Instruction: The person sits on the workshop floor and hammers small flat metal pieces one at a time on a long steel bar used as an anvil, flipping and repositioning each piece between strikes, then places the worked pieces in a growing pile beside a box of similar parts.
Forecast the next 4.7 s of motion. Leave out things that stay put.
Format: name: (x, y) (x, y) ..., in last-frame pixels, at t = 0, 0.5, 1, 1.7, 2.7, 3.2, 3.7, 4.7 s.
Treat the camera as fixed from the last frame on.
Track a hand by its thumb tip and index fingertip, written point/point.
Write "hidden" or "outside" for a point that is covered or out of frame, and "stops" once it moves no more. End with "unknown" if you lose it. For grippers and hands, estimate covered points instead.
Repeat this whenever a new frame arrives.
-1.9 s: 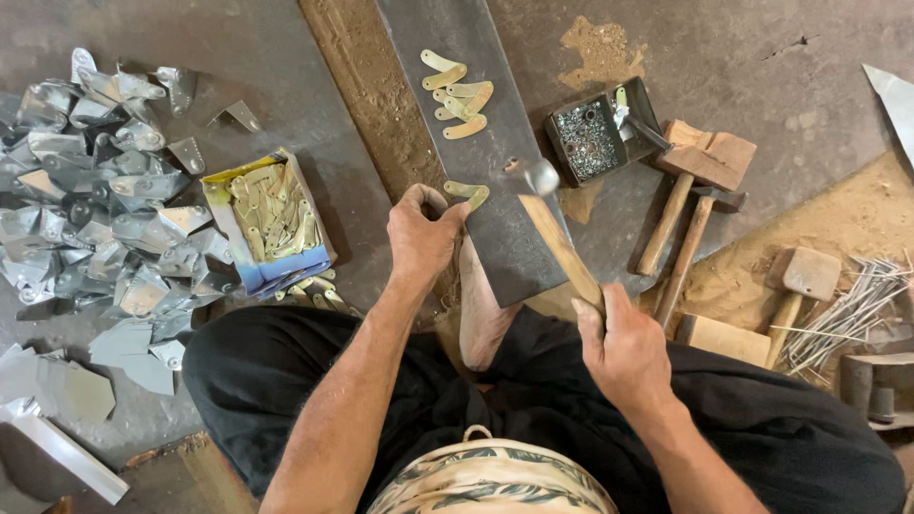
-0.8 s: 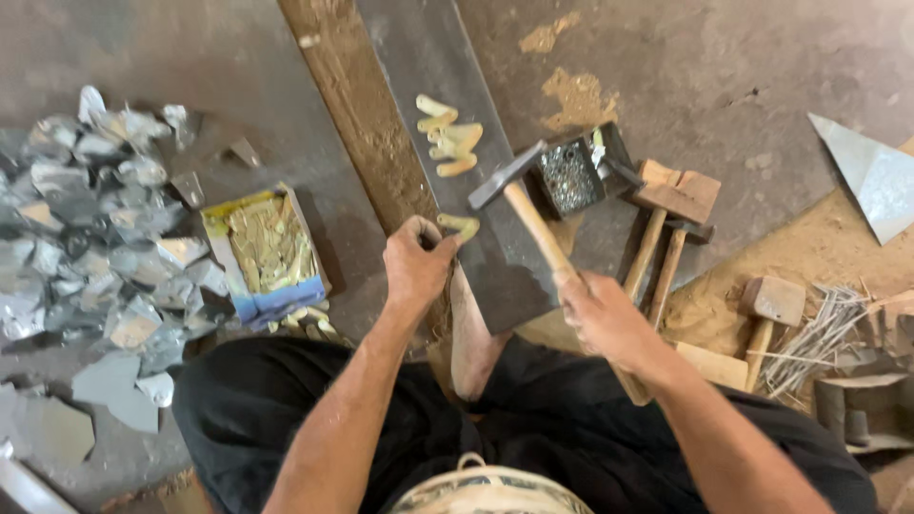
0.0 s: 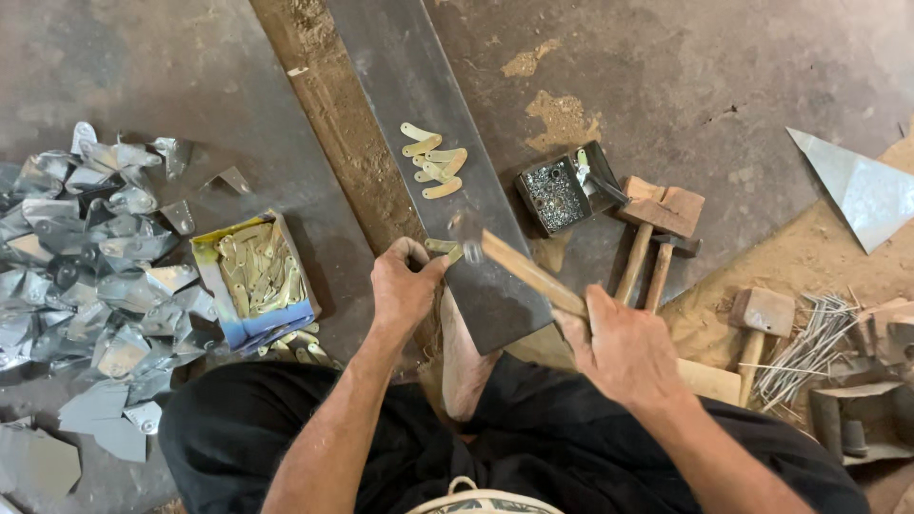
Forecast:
steel cross-peen hammer with wooden handle: (543, 283) (541, 284) (548, 258) (572, 291) (535, 350) stops
left hand: (444, 258)/(424, 268) (446, 258)/(421, 271) (447, 257)/(425, 266) (438, 262)/(419, 271) (380, 229)/(363, 233) (312, 315)/(310, 314) (274, 280)/(261, 268) (409, 243)/(418, 237)
right hand: (563, 315)/(591, 314) (558, 300)/(560, 304) (558, 289)/(601, 291) (568, 306)/(574, 298) (611, 350)/(601, 331) (580, 308)/(579, 311) (536, 295)/(531, 287) (462, 254)/(468, 246)

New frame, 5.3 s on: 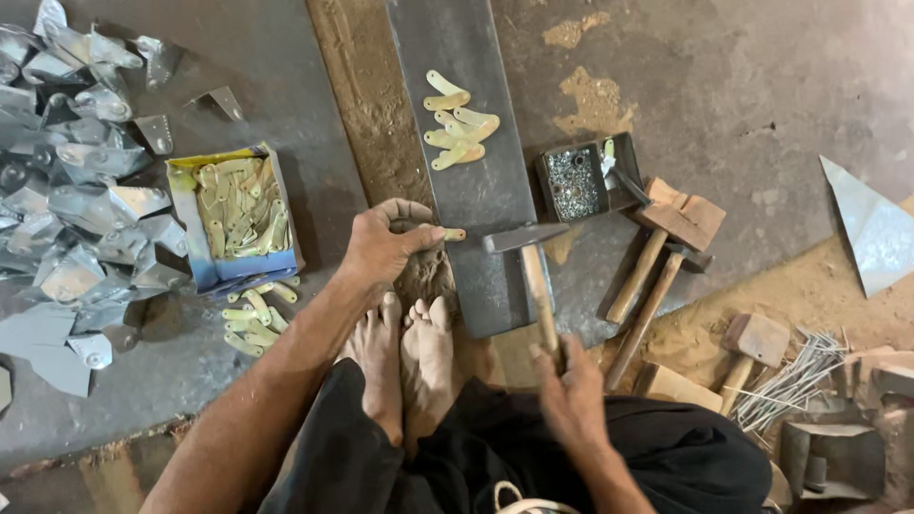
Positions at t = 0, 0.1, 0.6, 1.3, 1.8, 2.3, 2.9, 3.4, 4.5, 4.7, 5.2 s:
steel cross-peen hammer with wooden handle: (547, 326) (561, 329) (558, 327) (528, 324) (688, 292) (580, 369) (577, 327) (567, 318) (560, 371) (559, 371) (578, 353)
flat curved brass link: (447, 234) (448, 233) (454, 233) (453, 235) (435, 214) (450, 234) stops
left hand: (437, 230)/(428, 219) (439, 229)/(430, 218) (449, 228)/(436, 220) (454, 231)/(436, 224) (422, 217)/(422, 208) (437, 229)/(431, 216) (447, 231)/(436, 222) stops
right hand: (537, 350)/(548, 342) (557, 349)/(556, 345) (559, 354)/(565, 349) (536, 354)/(548, 346) (669, 329)/(668, 340) (582, 396)/(597, 402) (576, 355)/(588, 354) (563, 341)/(575, 332) (556, 388)/(571, 398) (553, 389)/(569, 396) (573, 376)/(591, 377)

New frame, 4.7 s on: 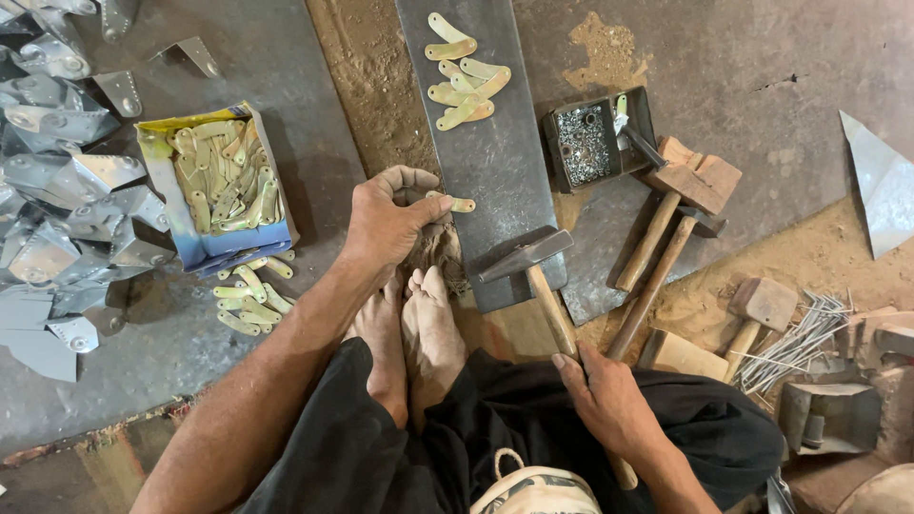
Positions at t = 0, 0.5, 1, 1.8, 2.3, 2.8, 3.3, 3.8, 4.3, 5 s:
steel cross-peen hammer with wooden handle: (566, 340) (585, 322) (566, 292) (581, 313) (582, 328) (580, 322) (578, 321) (583, 320) (589, 316) (563, 334)
flat curved brass link: hidden hidden hidden hidden hidden hidden hidden hidden (437, 284) (482, 279)
left hand: (445, 199)/(436, 186) (452, 199)/(438, 191) (452, 201)/(437, 192) (464, 199)/(433, 180) (270, 291)/(277, 274) (255, 286)/(263, 274) (282, 297)/(280, 274) (304, 305)/(294, 291) (421, 266)/(421, 264) (489, 308)/(487, 289)
right hand: (559, 357)/(574, 364) (579, 345)/(597, 345) (565, 312)/(573, 292) (579, 337)/(588, 328) (579, 351)/(592, 335) (578, 346)/(586, 335) (576, 343)/(583, 335) (581, 341)/(587, 335) (585, 340)/(591, 334) (567, 339)/(573, 324)

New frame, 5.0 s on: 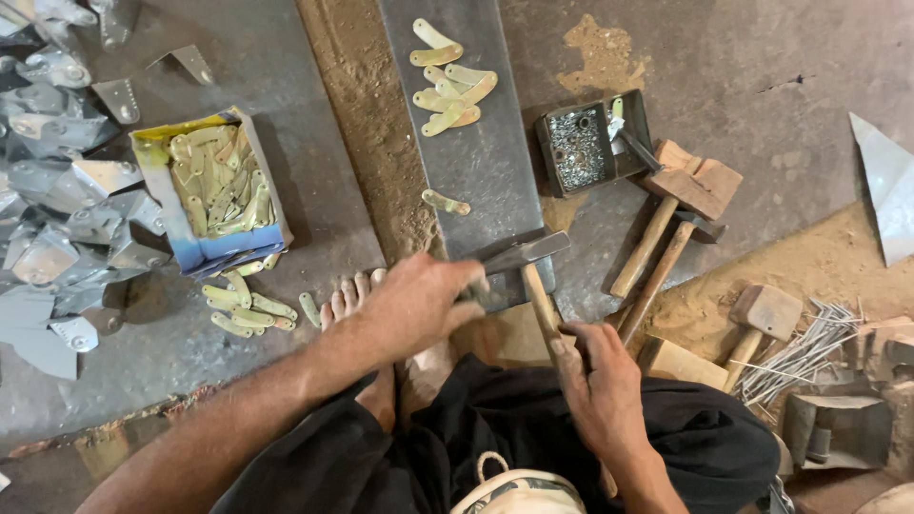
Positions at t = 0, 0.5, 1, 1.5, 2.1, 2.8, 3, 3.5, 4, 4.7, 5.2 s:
steel cross-peen hammer with wooden handle: (557, 340) (555, 328) (557, 339) (569, 335) (580, 239) (574, 286) (557, 280) (571, 259) (559, 288) (564, 277) (542, 343)
flat curved brass link: (446, 203) (446, 203) (446, 203) (446, 203) (446, 203) (446, 203) (446, 203) (446, 203) (446, 203) (446, 203) (421, 25)
flat curved brass link: (476, 283) (476, 267) (453, 218) (456, 217) (457, 215) (455, 217) (451, 217) (454, 216) (456, 214) (448, 217) (418, 48)
left hand: (481, 312)/(481, 293) (458, 280)/(464, 273) (440, 221)/(440, 219) (440, 220)/(430, 218) (441, 216)/(422, 218) (441, 215)/(423, 220) (439, 218)/(421, 224) (440, 217)/(423, 221) (441, 218)/(421, 225) (440, 217)/(422, 220) (415, 42)/(397, 32)
right hand: (561, 344)/(568, 329) (519, 298)/(530, 287) (542, 362)/(566, 367) (558, 360)/(555, 356) (576, 262)/(568, 276) (570, 304)/(582, 299) (557, 290)/(567, 276) (574, 283)/(607, 272) (559, 300)/(569, 284) (556, 291)/(578, 290) (590, 300)/(567, 321)

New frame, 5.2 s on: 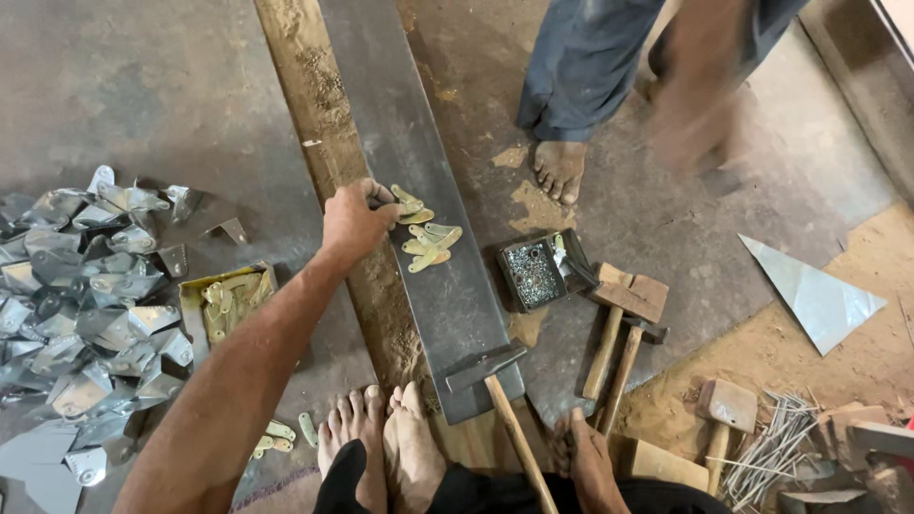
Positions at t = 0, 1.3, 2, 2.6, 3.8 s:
flat curved brass link: (406, 197) (379, 143) hidden hidden hidden
flat curved brass link: (404, 208) (365, 140) hidden hidden hidden
small pile of brass links: (431, 246) (431, 246) (424, 256) (410, 202) (416, 199)
left hand: (402, 205)/(388, 199) (377, 142)/(368, 143) (409, 287)/(402, 259) (423, 224)/(390, 160) (273, 436)/(266, 424)
right hand: (576, 411)/(558, 435) (557, 403)/(542, 430) (551, 402)/(537, 431) (551, 404)/(541, 432) (608, 393)/(594, 381)

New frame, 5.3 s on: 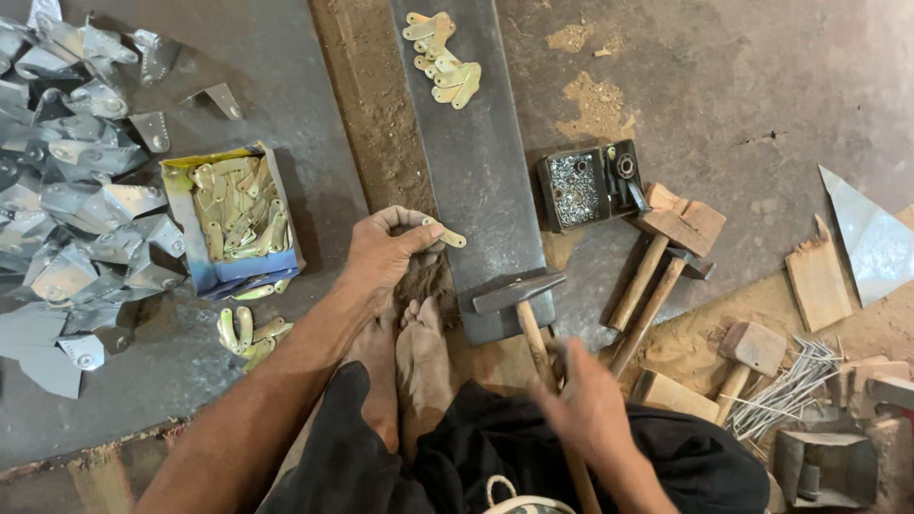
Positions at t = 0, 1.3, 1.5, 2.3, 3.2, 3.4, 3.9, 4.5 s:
steel cross-peen hammer with wooden handle: (547, 377) (549, 392) (543, 388) (541, 356) stops
flat curved brass link: hidden hidden hidden (409, 320) (384, 301) (401, 326) (426, 330) (465, 336)
left hand: (436, 227)/(429, 227) (288, 320)/(284, 303) (300, 350)/(292, 316) (396, 320)/(386, 328) (398, 309)/(395, 287) (411, 346)/(402, 300) (414, 336)/(395, 321) (454, 337)/(445, 341)
right hand: (530, 371)/(554, 347) (535, 414)/(545, 397) (527, 413)/(538, 396) (486, 369)/(503, 350) (489, 367)/(492, 366) (495, 381)/(497, 378) (487, 382)/(487, 379) (483, 333)/(481, 328)

